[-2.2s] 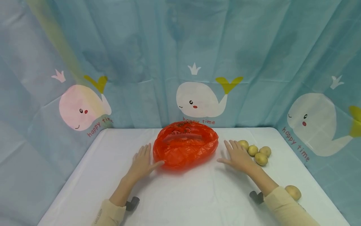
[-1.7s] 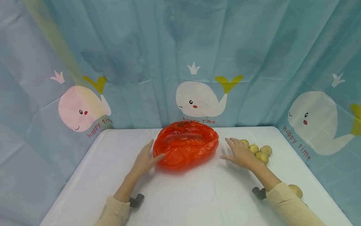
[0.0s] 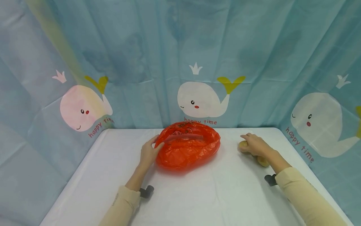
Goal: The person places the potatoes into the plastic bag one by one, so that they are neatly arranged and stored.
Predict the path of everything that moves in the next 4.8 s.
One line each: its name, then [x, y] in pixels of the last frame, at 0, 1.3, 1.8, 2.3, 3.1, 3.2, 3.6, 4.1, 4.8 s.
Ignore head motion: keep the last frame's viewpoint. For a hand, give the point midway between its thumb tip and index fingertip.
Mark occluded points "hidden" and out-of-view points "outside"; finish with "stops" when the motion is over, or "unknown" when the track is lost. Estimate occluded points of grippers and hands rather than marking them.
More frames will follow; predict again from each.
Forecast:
small yellow potato: [244, 147] [243, 147] [242, 145] [242, 144] [238, 140] [238, 139] [236, 137] [233, 133] [222, 128]
right hand: [238, 143] [240, 147] [238, 145] [238, 144] [235, 140] [235, 140] [233, 138] [229, 133] [218, 129]

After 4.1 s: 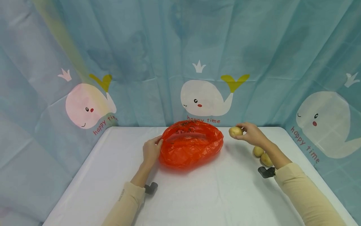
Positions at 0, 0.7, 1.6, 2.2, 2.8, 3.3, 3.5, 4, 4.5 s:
small yellow potato: [236, 132] [225, 127] [208, 125] [196, 127] [187, 131] [181, 134] [180, 136] [177, 140] [176, 141]
right hand: [232, 132] [221, 128] [203, 126] [191, 129] [182, 132] [176, 134] [174, 136] [171, 140] [170, 141]

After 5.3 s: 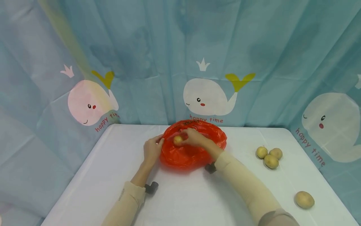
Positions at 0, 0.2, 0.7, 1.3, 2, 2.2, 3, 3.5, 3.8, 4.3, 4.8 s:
right hand: [175, 139] [177, 138] [184, 134] [198, 130] [217, 127] [220, 127] [235, 130] [242, 137] [247, 141] [253, 147] [257, 149]

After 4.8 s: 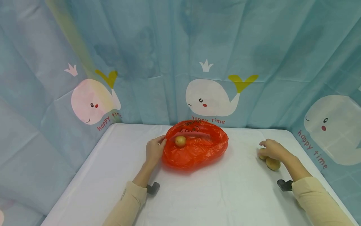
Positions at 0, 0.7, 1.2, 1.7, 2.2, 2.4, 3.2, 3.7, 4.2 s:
small yellow potato: [263, 154] [262, 154] [262, 154] [262, 154] [261, 151] [261, 150] [247, 140] [239, 137] [234, 134]
right hand: [259, 150] [259, 154] [259, 154] [259, 154] [258, 152] [256, 151] [242, 140] [234, 138] [229, 135]

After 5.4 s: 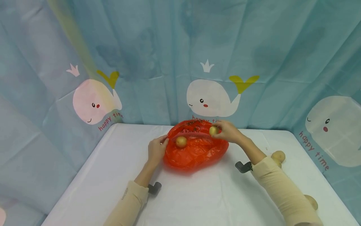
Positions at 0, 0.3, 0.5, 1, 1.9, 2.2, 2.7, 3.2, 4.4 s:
small yellow potato: [214, 131] [209, 131] [206, 132] [199, 135] [192, 139] stops
right hand: [209, 132] [203, 133] [200, 134] [193, 137] [186, 141] [187, 142] [187, 144] [187, 140] [208, 132]

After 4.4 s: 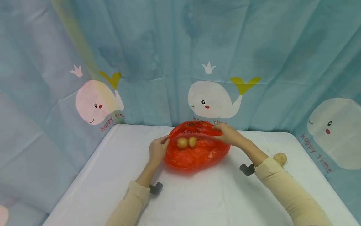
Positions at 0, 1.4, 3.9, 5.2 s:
large oval potato: [309, 206] [309, 206] [306, 204] [286, 175]
right hand: [209, 134] [257, 158] [301, 204] [282, 174]

